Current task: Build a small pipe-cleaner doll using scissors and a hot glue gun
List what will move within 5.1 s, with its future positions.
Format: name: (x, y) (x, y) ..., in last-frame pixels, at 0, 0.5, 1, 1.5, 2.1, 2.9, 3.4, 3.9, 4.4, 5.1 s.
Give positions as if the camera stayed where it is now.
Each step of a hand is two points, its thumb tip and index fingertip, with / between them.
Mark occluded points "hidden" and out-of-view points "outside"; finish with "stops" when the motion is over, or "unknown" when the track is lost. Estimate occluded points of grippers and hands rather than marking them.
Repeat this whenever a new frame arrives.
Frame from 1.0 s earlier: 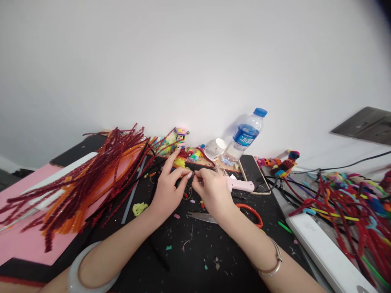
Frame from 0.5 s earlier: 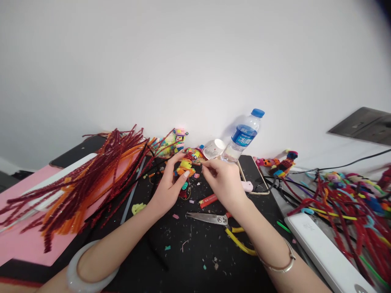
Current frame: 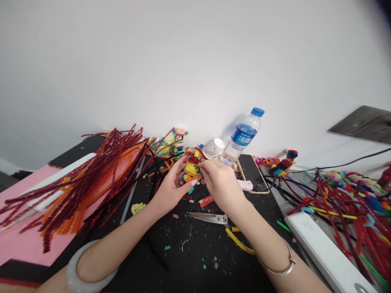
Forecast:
left hand: (197, 178)/(188, 155) (197, 180)/(190, 158) (197, 183)/(192, 159) (197, 184)/(192, 159) (188, 172)/(192, 160) (191, 173)/(192, 161) stops
right hand: (203, 168)/(198, 170) (201, 170)/(198, 173) (202, 171)/(198, 174) (204, 172)/(201, 174) (201, 174)/(200, 179) stops

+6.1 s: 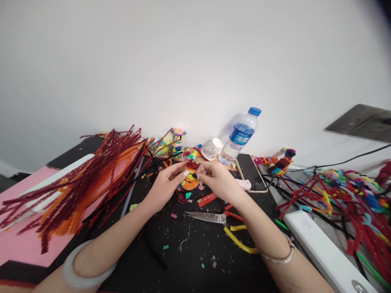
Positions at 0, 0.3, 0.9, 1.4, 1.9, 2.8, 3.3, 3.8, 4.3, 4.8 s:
small yellow, orange and red pipe-cleaner doll: (190, 178) (190, 178) (189, 178) (190, 176) (189, 172) (179, 161) (181, 162) (184, 165) (188, 169) (188, 169)
left hand: (189, 172)/(189, 162) (189, 172)/(189, 162) (187, 170)/(189, 162) (195, 184)/(192, 162) (192, 179)/(188, 158) (176, 161)/(178, 156) (178, 163)/(178, 153) (186, 170)/(181, 154) (192, 177)/(186, 157) (192, 175)/(187, 160)
right hand: (198, 176)/(199, 180) (198, 177)/(200, 180) (198, 177)/(198, 179) (210, 168)/(210, 173) (223, 163)/(219, 170) (198, 177)/(192, 177) (198, 175)/(193, 172) (200, 171)/(195, 171) (198, 170)/(190, 168) (200, 166)/(194, 166)

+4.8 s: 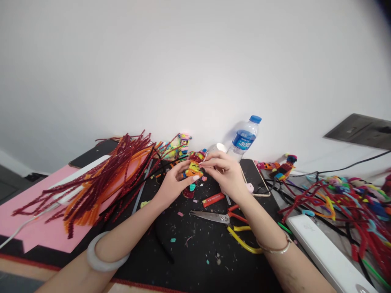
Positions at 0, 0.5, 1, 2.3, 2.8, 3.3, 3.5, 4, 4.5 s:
small yellow, orange and red pipe-cleaner doll: (194, 171) (189, 175) (187, 173) (191, 185) stops
short pale green pipe-cleaner piece: hidden hidden hidden hidden hidden hidden (149, 205) (150, 205) (201, 199)
looped pale green pipe-cleaner piece: (144, 204) (144, 204) (144, 204) (144, 204) (144, 204) (144, 204) (144, 204) (148, 209) (201, 206)
left hand: (198, 175)/(193, 162) (191, 174)/(187, 162) (200, 187)/(201, 189) (174, 161)/(168, 173) (170, 161)/(172, 159) (174, 166)/(172, 169) (172, 162)/(171, 163) (151, 205)/(151, 198) (200, 203)/(199, 198)
right hand: (206, 166)/(200, 166) (210, 167)/(208, 164) (203, 187)/(200, 187) (236, 187)/(226, 180) (237, 185)/(230, 192) (237, 186)/(231, 197) (238, 185)/(230, 183) (237, 185)/(231, 194) (219, 201)/(214, 196)

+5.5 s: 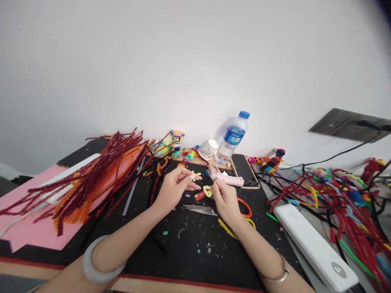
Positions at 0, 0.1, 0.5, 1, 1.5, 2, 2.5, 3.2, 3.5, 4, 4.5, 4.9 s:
short pale green pipe-cleaner piece: (196, 177) (196, 177) (202, 189) (203, 192) (204, 195) (204, 193) (204, 192) (202, 194) (203, 195) (203, 192) (202, 191) (203, 196)
looped pale green pipe-cleaner piece: (208, 191) (206, 193) (194, 202) (194, 202) (194, 202) (194, 202) (194, 202) (194, 202) (194, 202) (194, 202) hidden hidden
left hand: (196, 176)/(193, 179) (196, 176)/(194, 177) (201, 186)/(201, 192) (163, 162)/(156, 173) (199, 191)/(197, 194) (203, 199)/(201, 208) (199, 190)/(198, 192) (200, 193)/(200, 198) (199, 195)/(202, 197) (200, 192)/(203, 194) (204, 185)/(200, 194) (205, 189)/(200, 199)
right hand: (213, 184)/(217, 196) (209, 186)/(211, 195) (207, 191)/(205, 194) (217, 183)/(222, 196) (207, 191)/(208, 205) (205, 190)/(208, 203) (209, 185)/(211, 195) (207, 188)/(209, 198) (206, 188)/(209, 198) (208, 186)/(209, 195) (205, 192)/(202, 198) (205, 191)/(205, 198)

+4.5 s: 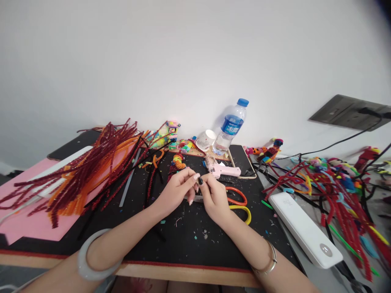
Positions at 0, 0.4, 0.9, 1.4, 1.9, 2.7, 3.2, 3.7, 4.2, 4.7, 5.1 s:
left hand: (200, 176)/(197, 184) (202, 179)/(196, 190) (202, 180)/(195, 190) (201, 179)/(190, 188) (201, 181)/(194, 189) (198, 176)/(197, 187) (195, 179)/(192, 188) (197, 179)/(194, 189) (197, 181)/(194, 192) stops
right hand: (201, 182)/(199, 189) (201, 181)/(201, 189) (202, 183)/(204, 189) (199, 185)/(195, 189) (199, 185)/(200, 195) (202, 179)/(204, 189) (198, 179)/(201, 190) (200, 177)/(204, 189) stops

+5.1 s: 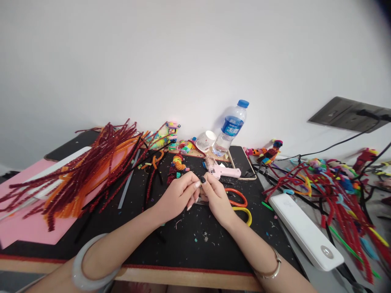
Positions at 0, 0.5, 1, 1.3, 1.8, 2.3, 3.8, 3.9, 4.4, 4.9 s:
short pale green pipe-cleaner piece: (201, 184) (201, 185) (200, 185) (200, 186) (200, 183) (200, 181) (186, 166) (184, 164) (190, 168) (205, 172)
red lighter: hidden hidden hidden hidden hidden hidden (195, 187) (197, 184) (217, 167) (223, 182)
left hand: (200, 183)/(196, 193) (201, 184)/(199, 191) (202, 186)/(198, 191) (203, 186)/(198, 192) (200, 189)/(199, 192) (197, 179)/(196, 187) (187, 167)/(186, 172) (185, 166)/(184, 171) (191, 170)/(190, 173) (204, 174)/(204, 178)
right hand: (202, 180)/(205, 190) (202, 181)/(208, 191) (201, 181)/(207, 192) (202, 182)/(209, 193) (203, 184)/(207, 192) (204, 183)/(204, 189) (205, 187)/(195, 185) (205, 185)/(196, 182) (212, 174)/(210, 169) (225, 168)/(221, 187)

